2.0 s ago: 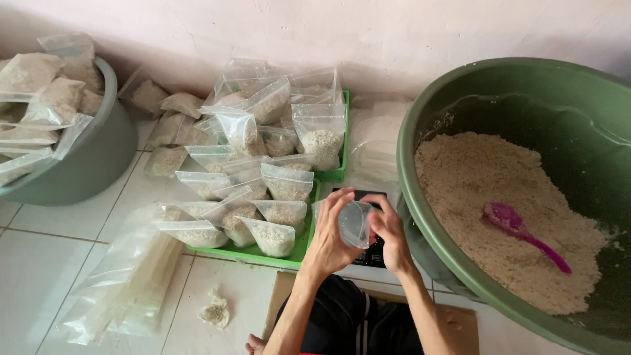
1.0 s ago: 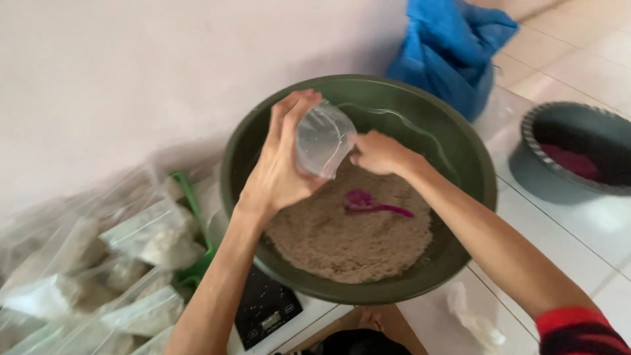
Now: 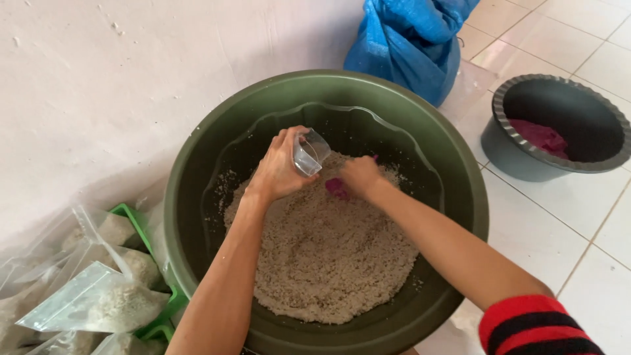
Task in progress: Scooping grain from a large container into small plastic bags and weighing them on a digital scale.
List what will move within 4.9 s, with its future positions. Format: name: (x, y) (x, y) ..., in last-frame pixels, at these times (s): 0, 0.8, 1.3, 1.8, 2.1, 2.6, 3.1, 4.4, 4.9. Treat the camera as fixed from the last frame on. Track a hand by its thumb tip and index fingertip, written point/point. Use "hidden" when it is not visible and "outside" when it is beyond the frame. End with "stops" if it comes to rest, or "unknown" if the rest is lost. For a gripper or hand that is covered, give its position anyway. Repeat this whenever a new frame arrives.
clear plastic zip bag: (310, 155) (307, 163) (324, 166) (323, 162) (318, 157) (319, 156) (321, 155) (305, 141) (311, 147)
magenta plastic scoop: (339, 186) (354, 190) (366, 141) (395, 87) (368, 189) (354, 235) (386, 176) (329, 238) (347, 241)
left hand: (318, 178)/(307, 131) (319, 189)/(303, 147) (332, 195)/(321, 147) (335, 189)/(319, 147) (328, 183)/(310, 141) (328, 180)/(310, 140) (328, 180)/(315, 135) (316, 158)/(294, 124) (324, 171)/(304, 129)
right hand: (353, 178)/(355, 179) (377, 181)/(382, 181) (397, 124)/(401, 138) (352, 120)/(361, 130) (376, 175)/(382, 176) (369, 222)/(375, 220) (412, 163)/(409, 171) (341, 229)/(342, 223) (363, 222)/(369, 231)

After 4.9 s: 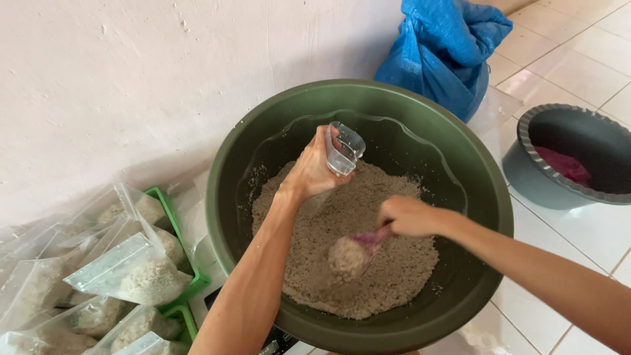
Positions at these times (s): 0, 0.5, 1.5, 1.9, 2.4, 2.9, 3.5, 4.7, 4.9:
magenta plastic scoop: (366, 245) (398, 139) (392, 220) (373, 244) (401, 148) (349, 137) (349, 247) (363, 133) (361, 132)
left hand: (352, 175)/(336, 135) (353, 182)/(340, 141) (345, 171)/(326, 135) (342, 171)/(326, 135) (349, 185)/(336, 132) (355, 182)/(340, 141) (342, 165)/(328, 136) (352, 177)/(337, 140) (350, 176)/(337, 140)
right hand: (383, 229)/(387, 238) (440, 133)/(440, 145) (401, 208)/(405, 207) (397, 227)/(403, 230) (430, 134)/(442, 148) (378, 132)/(386, 141) (368, 232)/(367, 229) (398, 132)/(409, 133) (404, 130)/(414, 140)

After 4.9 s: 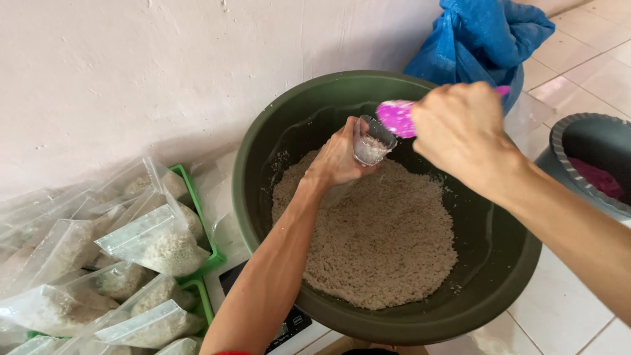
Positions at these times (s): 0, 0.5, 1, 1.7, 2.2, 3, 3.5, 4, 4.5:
clear plastic zip bag: (371, 144) (354, 143) (350, 142) (369, 103) (385, 110) (394, 99) (399, 97) stops
magenta plastic scoop: (404, 117) (371, 210) stops
left hand: (376, 167)/(366, 130) (377, 142)/(354, 115) (375, 135)/(351, 107) (350, 122)/(350, 108) (356, 117)/(360, 116) (337, 158)/(347, 159) (332, 167)/(331, 172) (327, 176)/(331, 147) (343, 159)/(343, 141)
right hand: (439, 122)/(449, 134) (403, 194)/(401, 193) (337, 182)/(338, 152) (361, 154)/(374, 107) (357, 160)/(375, 107) (366, 147)/(390, 99) (366, 143)/(393, 99) (366, 140)/(393, 94) (369, 136)/(395, 94)

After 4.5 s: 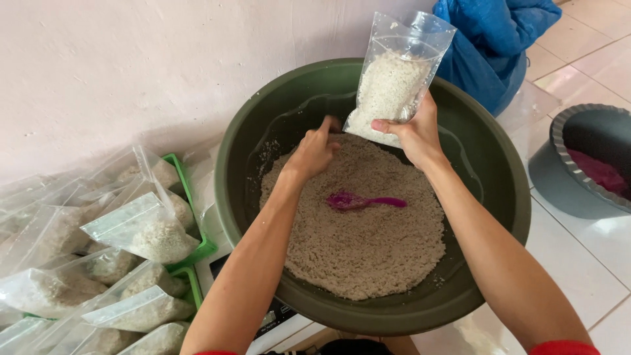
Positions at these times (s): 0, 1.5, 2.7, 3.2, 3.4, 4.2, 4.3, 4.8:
clear plastic zip bag: (396, 81) (389, 85) (407, 89) (392, 89) (390, 89) (390, 94) (390, 94) (384, 99)
left hand: (339, 149)/(339, 131) (337, 104)/(351, 106) (404, 148)/(380, 103) (390, 143)/(369, 99) (385, 137)/(358, 85) (372, 152)/(351, 98) (368, 154)/(349, 100) (364, 156)/(343, 101)
right hand: (364, 126)/(393, 82) (396, 100)/(397, 84) (433, 90)/(417, 78) (371, 139)/(388, 86) (359, 131)/(384, 85) (349, 142)/(365, 107) (351, 143)/(364, 109) (361, 160)/(366, 120)

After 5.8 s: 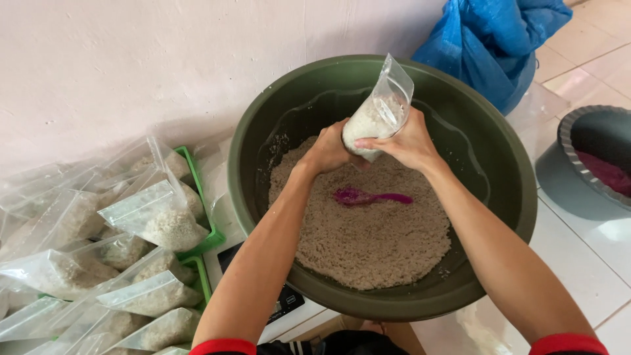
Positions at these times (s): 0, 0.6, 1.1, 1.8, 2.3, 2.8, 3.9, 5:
clear plastic zip bag: (380, 112) (380, 105) (293, 140) (193, 261) (231, 253) (249, 255) (251, 263) (234, 277)
left hand: (371, 170)/(364, 130) (362, 169)/(341, 116) (323, 205)/(289, 155) (215, 332)/(175, 268) (216, 298)/(208, 285) (232, 293)/(218, 279) (249, 295)/(229, 278) (221, 302)/(223, 287)
right hand: (355, 147)/(373, 105) (352, 133)/(378, 98) (308, 186)/(312, 113) (206, 317)/(205, 249) (237, 292)/(246, 249) (254, 284)/(260, 255) (253, 295)/(254, 261) (249, 299)/(248, 272)

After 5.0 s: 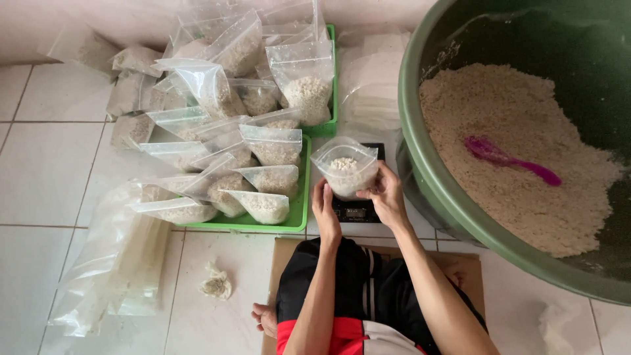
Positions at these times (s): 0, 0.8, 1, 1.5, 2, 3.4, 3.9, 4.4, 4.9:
clear plastic zip bag: (346, 170) (369, 170) (368, 179) (368, 180) (367, 185) (362, 172) stops
left hand: (327, 185)/(330, 175) (340, 184)/(340, 179) (340, 183)/(350, 183) (342, 185)/(351, 183) (336, 187)/(336, 178) (332, 186)/(328, 169) (340, 189)/(339, 171) (337, 191)/(335, 170) (336, 191)/(333, 172)
right hand: (352, 196)/(362, 171) (341, 202)/(362, 168) (347, 205)/(363, 174) (349, 209)/(357, 182) (355, 202)/(352, 192) (349, 199)/(358, 177) (345, 202)/(354, 178) (354, 212)/(368, 173) (375, 201)/(375, 168)

